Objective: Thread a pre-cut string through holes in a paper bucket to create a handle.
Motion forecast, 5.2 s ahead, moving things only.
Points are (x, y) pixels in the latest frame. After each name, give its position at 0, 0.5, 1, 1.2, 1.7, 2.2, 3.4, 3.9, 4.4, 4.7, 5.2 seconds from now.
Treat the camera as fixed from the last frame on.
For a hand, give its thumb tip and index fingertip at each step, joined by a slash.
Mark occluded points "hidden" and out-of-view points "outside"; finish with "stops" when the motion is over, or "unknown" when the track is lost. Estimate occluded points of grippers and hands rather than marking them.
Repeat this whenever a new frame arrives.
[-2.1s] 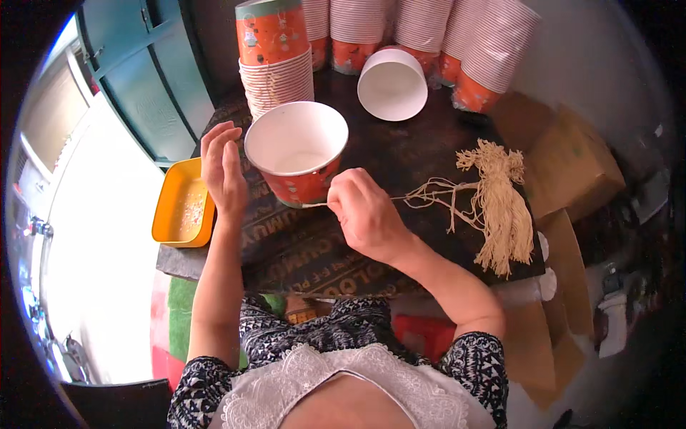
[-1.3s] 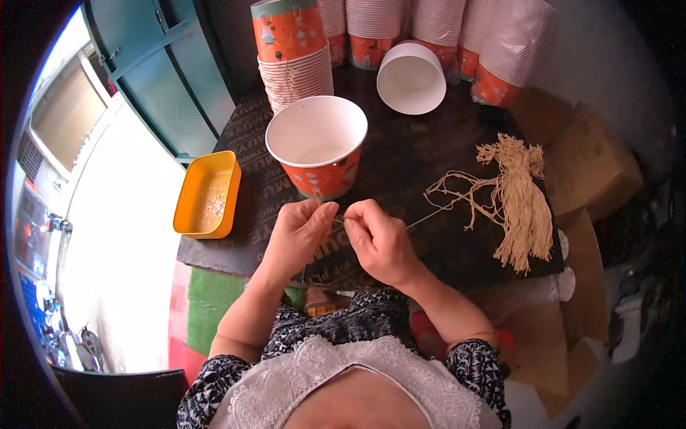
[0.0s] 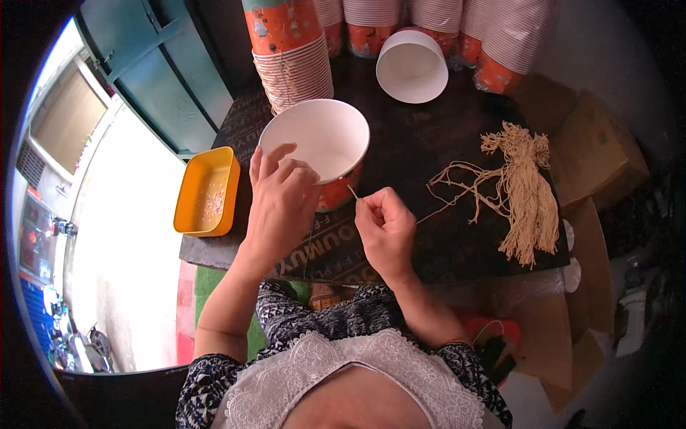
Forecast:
orange patterned paper bucket: (316, 151) (315, 156) (315, 154) (314, 154) (308, 154) (301, 156) (303, 154) stops
beige pre-cut string: (422, 219) (418, 220) (415, 217) (413, 216) (421, 209) (417, 197) (407, 177) (410, 173) (412, 172) (372, 139) (392, 167)
left hand: (312, 187)/(313, 177) (287, 184)/(285, 173) (300, 170)/(304, 152) (324, 175)/(341, 160) (328, 176)/(327, 171) (332, 169)/(326, 171) (340, 159)/(336, 160) (338, 151)/(338, 154) (335, 145)/(333, 149) stops
right hand: (359, 201)/(364, 212) (356, 199)/(362, 210) (350, 193)/(357, 199) (347, 186)/(352, 195) (351, 182)/(358, 158) (341, 173)/(342, 163) (343, 142)/(345, 142) (360, 149)/(358, 140) (346, 164)/(350, 158) (364, 150)/(368, 143) (349, 155)/(354, 153)

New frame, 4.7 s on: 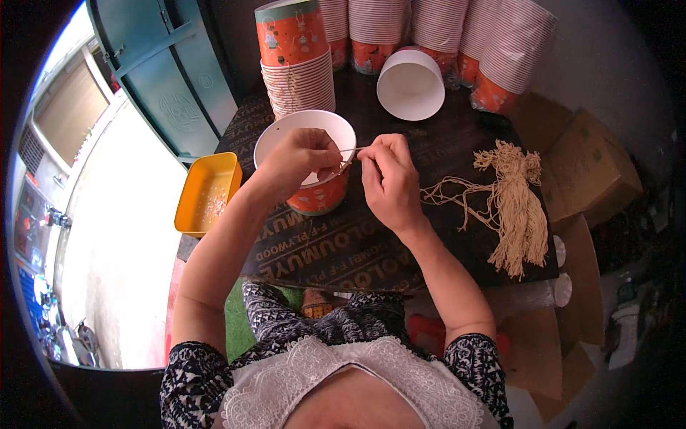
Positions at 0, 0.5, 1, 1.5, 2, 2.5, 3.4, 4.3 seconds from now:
beige pre-cut string: (370, 152) (388, 179) (391, 182) (396, 188) (400, 204) (362, 182) (377, 196) (346, 231)
left hand: (338, 159)/(336, 162) (337, 158)/(335, 160) (334, 167)/(332, 163) (338, 177)/(337, 172) (337, 190)/(335, 187) (335, 187)/(335, 185) (353, 197)/(357, 185) (344, 195)/(341, 190)
right hand: (362, 162)/(366, 156) (348, 166)/(353, 164) (354, 159)/(352, 155) (349, 170)/(349, 163) (352, 189)/(347, 179) (370, 181)/(359, 176) (353, 182)/(348, 183) (355, 198)/(366, 202)

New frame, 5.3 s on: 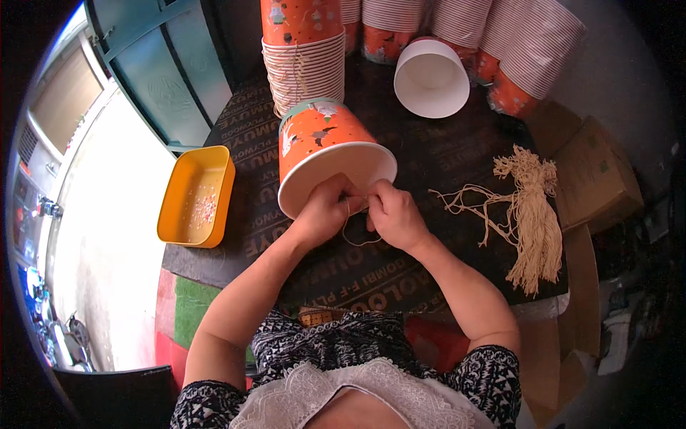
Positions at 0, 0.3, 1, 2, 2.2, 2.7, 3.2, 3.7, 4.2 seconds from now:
orange patterned paper bucket: (333, 158) (330, 158) (327, 159) (327, 157) (329, 157) (318, 158) (312, 157) (314, 156) (320, 155)
left hand: (360, 203)/(355, 199) (358, 197)/(351, 198) (356, 204)/(353, 198) (356, 197)/(346, 190) (354, 197)/(344, 193) (340, 194)/(337, 191) (336, 193)/(332, 190) (351, 186)/(350, 198) (350, 198)/(349, 199)
right hand: (373, 194)/(373, 196) (372, 203)/(370, 203) (370, 195)/(364, 183) (365, 192)/(356, 184) (366, 194)/(361, 189) (363, 201)/(365, 199) (373, 210)/(364, 201) (374, 210)/(360, 196) (369, 199)/(369, 193)

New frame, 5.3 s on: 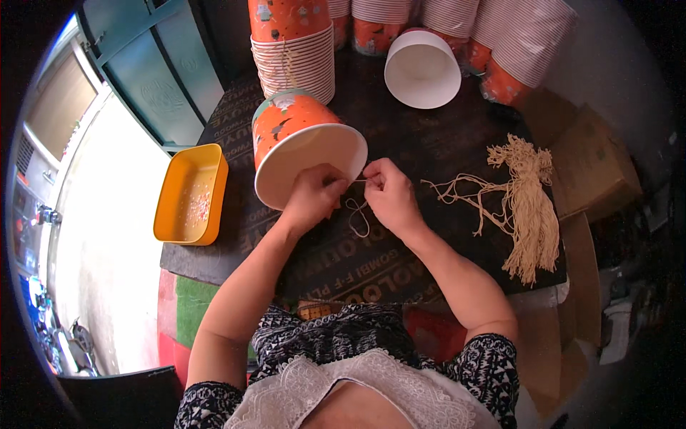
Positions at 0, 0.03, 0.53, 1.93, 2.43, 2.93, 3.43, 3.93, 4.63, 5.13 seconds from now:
beige pre-cut string: (360, 221) (361, 220) (360, 220) (348, 184) (346, 184) (347, 184) (345, 186) (346, 187) (384, 233) (380, 234)
right hand: (366, 185)/(369, 173) (369, 184)/(371, 172) (352, 186)/(364, 171) (350, 182)/(354, 182) (349, 183)/(354, 178) (351, 184)/(356, 181) stops

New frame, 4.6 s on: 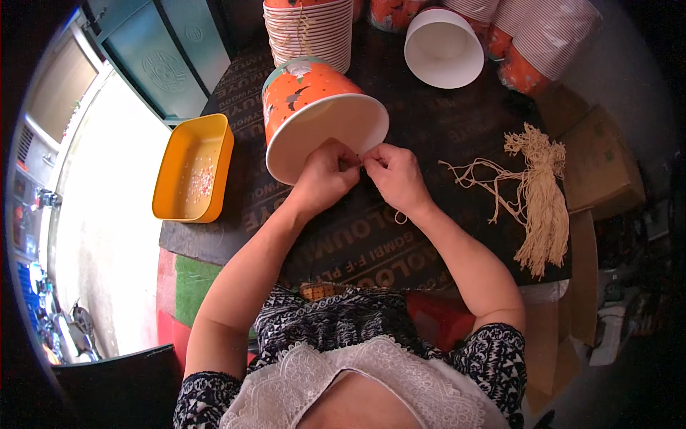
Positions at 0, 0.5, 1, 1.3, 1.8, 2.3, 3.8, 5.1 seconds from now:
orange patterned paper bucket: (322, 121) (319, 122) (317, 120) (323, 114) (319, 125) (296, 130) (231, 173) (259, 178)
beige pre-cut string: (398, 214) (393, 215) (364, 174) (397, 218) (402, 195) hidden (257, 284) (287, 282)
left hand: (356, 167)/(352, 162) (350, 163)/(349, 163) (343, 157)/(340, 160) (342, 154)/(338, 157) (331, 168)/(315, 166) (264, 165)/(254, 172) (237, 235)/(257, 216) (285, 246)/(322, 227)
right hand: (366, 160)/(365, 160) (367, 165)/(368, 162) (372, 172)/(372, 171) (371, 169)/(372, 169) (373, 126)/(380, 130) (340, 140)/(336, 114) (400, 203)/(386, 193) (362, 241)/(398, 173)

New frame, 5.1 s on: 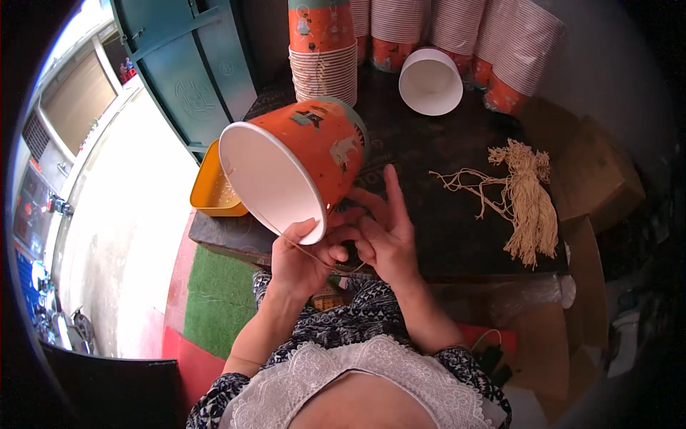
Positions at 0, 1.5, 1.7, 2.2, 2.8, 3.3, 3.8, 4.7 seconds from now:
orange patterned paper bucket: (292, 167) (293, 174) (301, 174) (300, 176) (302, 175) (290, 175) (320, 165) (316, 155)
beige pre-cut string: (305, 251) (296, 245) (299, 247) (299, 247) (300, 245) (294, 236) (315, 223) (352, 213)
left hand: (307, 219)/(336, 207) (299, 221)/(325, 208) (302, 222)/(331, 211) (302, 224)/(335, 213) (303, 223)/(336, 212) (309, 223)/(325, 206) (318, 203)/(332, 214) (351, 171)/(346, 174)
right hand: (366, 216)/(392, 169) (364, 222)/(364, 226) (357, 223)/(360, 224) (354, 223)/(359, 224) (350, 223)/(356, 223) (358, 214)/(356, 211) (362, 188)/(364, 200) (355, 181)/(354, 186)

